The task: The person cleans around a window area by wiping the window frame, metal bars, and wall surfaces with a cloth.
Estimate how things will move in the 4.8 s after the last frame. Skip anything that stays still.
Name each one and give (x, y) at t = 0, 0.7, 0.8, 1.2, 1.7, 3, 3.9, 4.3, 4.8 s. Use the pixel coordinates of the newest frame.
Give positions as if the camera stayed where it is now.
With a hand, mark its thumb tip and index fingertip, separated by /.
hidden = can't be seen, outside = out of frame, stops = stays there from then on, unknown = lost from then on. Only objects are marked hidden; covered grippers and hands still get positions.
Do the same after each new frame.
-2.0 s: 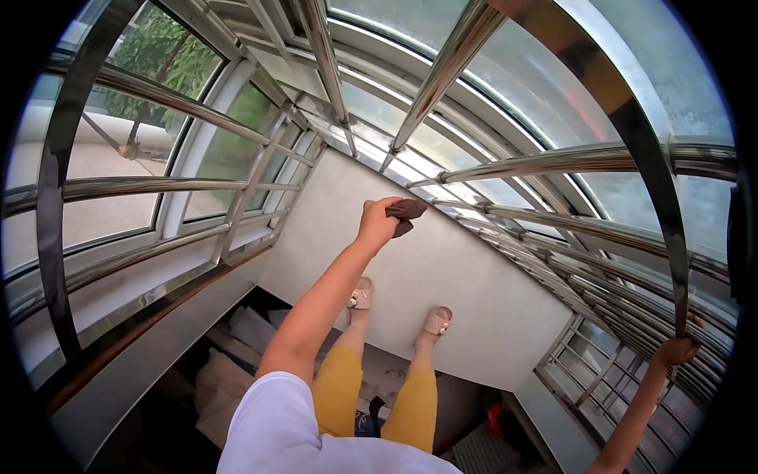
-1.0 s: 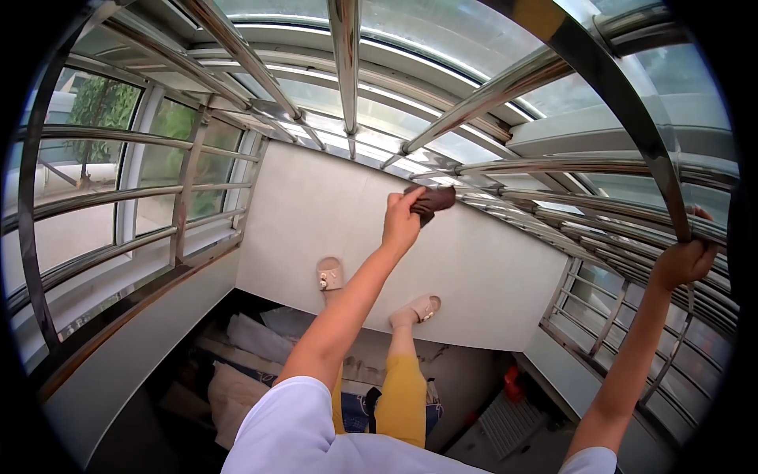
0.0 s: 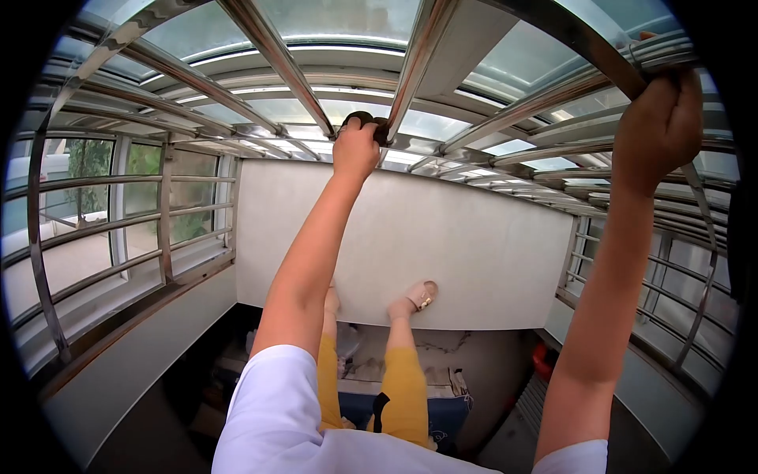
dark brown cleaning cloth: (366, 124) (471, 223) (463, 225) (528, 242) (526, 176) (629, 218) (616, 258) (639, 235) (615, 280)
left hand: (370, 139)/(375, 126) (450, 218)/(456, 209) (454, 214)/(464, 202) (516, 235)/(524, 228) (520, 170)/(525, 162) (624, 219)/(631, 213) (618, 248)/(619, 246) (638, 232)/(639, 229) (610, 282)/(617, 270)
right hand: (664, 67)/(656, 49) (538, 267)/(538, 252) (505, 313)/(505, 302) (425, 420)/(424, 416) (421, 420)/(420, 415) (506, 386)/(505, 381) (512, 386)/(509, 383) (577, 327)/(575, 322) (619, 279)/(611, 272)

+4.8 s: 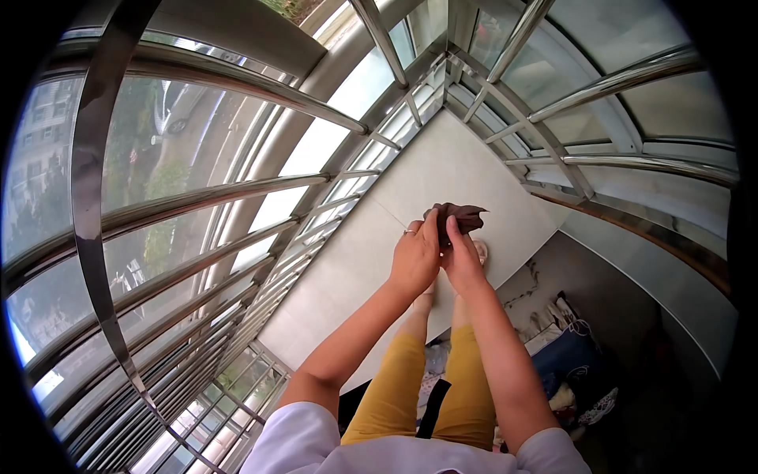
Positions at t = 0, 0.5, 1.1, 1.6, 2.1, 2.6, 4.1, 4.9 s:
dark brown cleaning cloth: (455, 220) (452, 142) (423, 60) (465, 63) (442, 77) (420, 31) (455, 46) (477, 79)
left hand: (439, 243)/(435, 211) (349, 167)/(341, 142) (345, 169)/(343, 144) (347, 171)/(344, 140) (345, 165)/(345, 137) (349, 167)/(346, 143) (345, 166)/(345, 141) (344, 165)/(345, 135)
right hand: (451, 219)/(439, 215) (454, 151)/(467, 133) (432, 73)/(421, 54) (461, 79)/(471, 62) (438, 79)/(447, 75) (403, 35)/(407, 37) (449, 68)/(456, 49) (475, 95)/(481, 89)

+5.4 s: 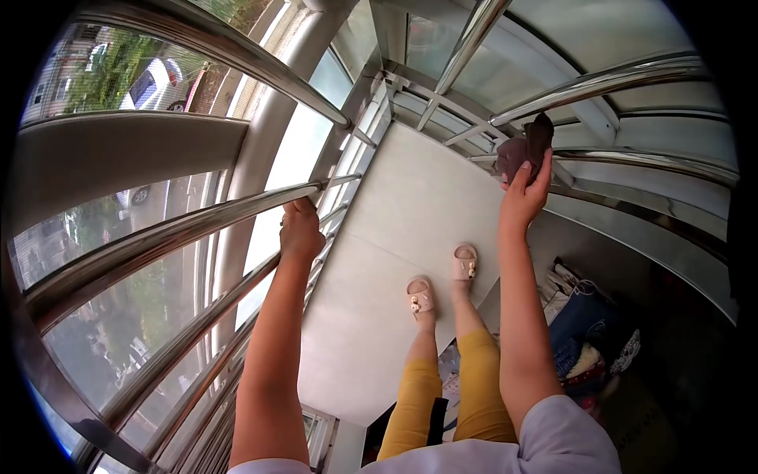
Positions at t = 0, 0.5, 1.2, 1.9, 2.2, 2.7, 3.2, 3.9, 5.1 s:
dark brown cleaning cloth: (526, 149) (473, 112) (466, 201) (380, 226) (415, 318) (387, 265) (336, 351) (300, 270) (450, 421)
left hand: (308, 229)/(301, 200) (309, 230)/(297, 198) (311, 228)/(299, 202) (316, 228)/(300, 200) (317, 226)/(300, 198) (376, 359)/(366, 346) (396, 400)/(392, 390) (185, 459)/outside (190, 445)/(152, 461)
right hand: (524, 164)/(538, 147) (479, 124)/(485, 97) (472, 187)/(473, 180) (389, 220)/(383, 205) (421, 314)/(415, 305) (390, 278)/(393, 257) (340, 349)/(322, 339) (297, 279)/(299, 265) (461, 434)/(453, 409)

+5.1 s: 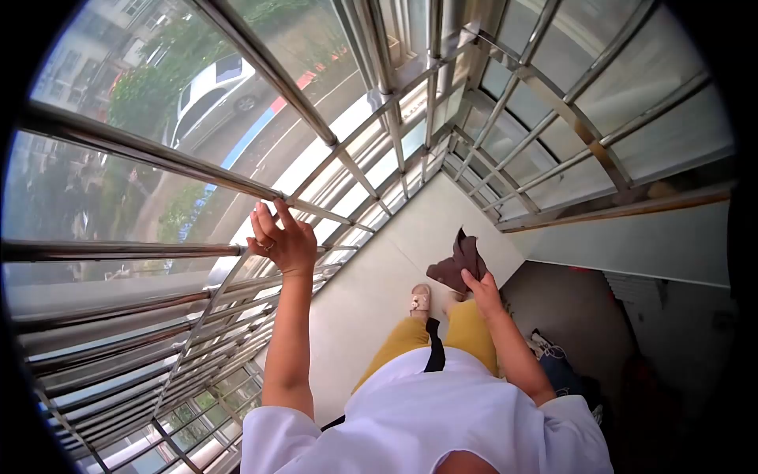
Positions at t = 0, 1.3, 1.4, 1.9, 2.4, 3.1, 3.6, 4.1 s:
dark brown cleaning cloth: (458, 263) (566, 342) (599, 338) hidden hidden hidden hidden (703, 314)
left hand: (292, 224)/(276, 199) (562, 327)/(563, 320) (570, 312)/(557, 305) unknown
right hand: (464, 271)/(460, 258) (575, 338)/(580, 319) (605, 339)/(610, 324) unknown

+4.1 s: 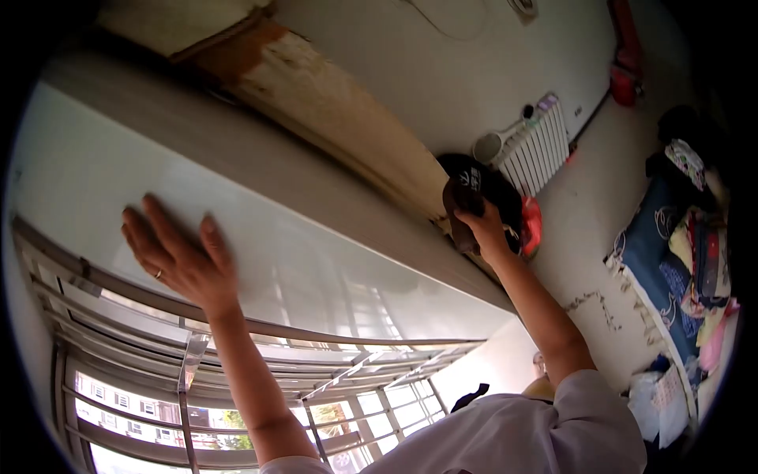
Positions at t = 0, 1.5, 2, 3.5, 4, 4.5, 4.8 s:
dark brown cleaning cloth: (462, 210) (488, 291) (485, 287) (364, 231) (294, 194) (334, 217) (251, 166)
left hand: (208, 214)/(149, 194) (337, 295)/(307, 274) (337, 294)/(307, 275) (337, 300)/(308, 281) (337, 298)/(308, 280) (333, 297)/(313, 281) (270, 329)/(248, 319)
right hand: (456, 212)/(459, 198) (485, 292)/(483, 294) (486, 288)/(481, 280) (370, 255)/(357, 236) (305, 225)/(292, 206) (338, 245)/(326, 228) (258, 206)/(261, 191)

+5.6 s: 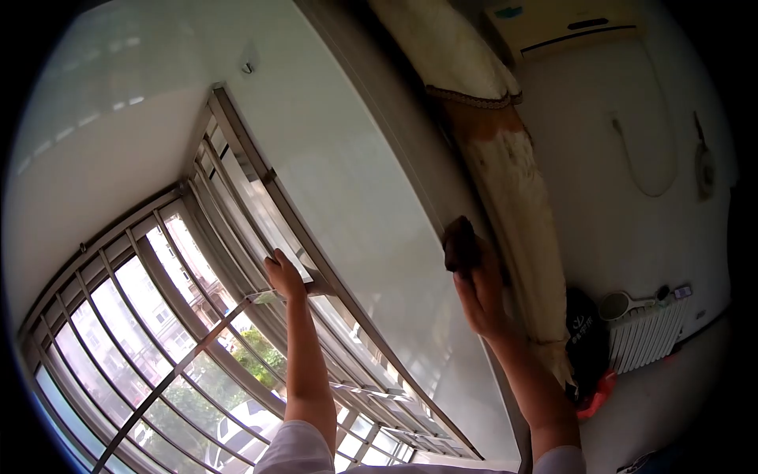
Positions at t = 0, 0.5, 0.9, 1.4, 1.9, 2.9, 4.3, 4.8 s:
dark brown cleaning cloth: (461, 244) (447, 233) (416, 178) (399, 151) (401, 113) (332, 20) outside outside
left hand: (276, 250)/(280, 261) (289, 255)/(281, 260) (290, 259)/(282, 261) (289, 260)/(280, 261) (287, 261)/(279, 261) (288, 261)/(279, 261) (294, 264)/(279, 263) (294, 264)/(280, 262)
right hand: (457, 274)/(455, 252) (445, 261)/(439, 226) (420, 216)/(418, 187) (406, 187)/(403, 160) (405, 151)/(403, 137) (333, 49)/(336, 39) outside/(303, 3) outside

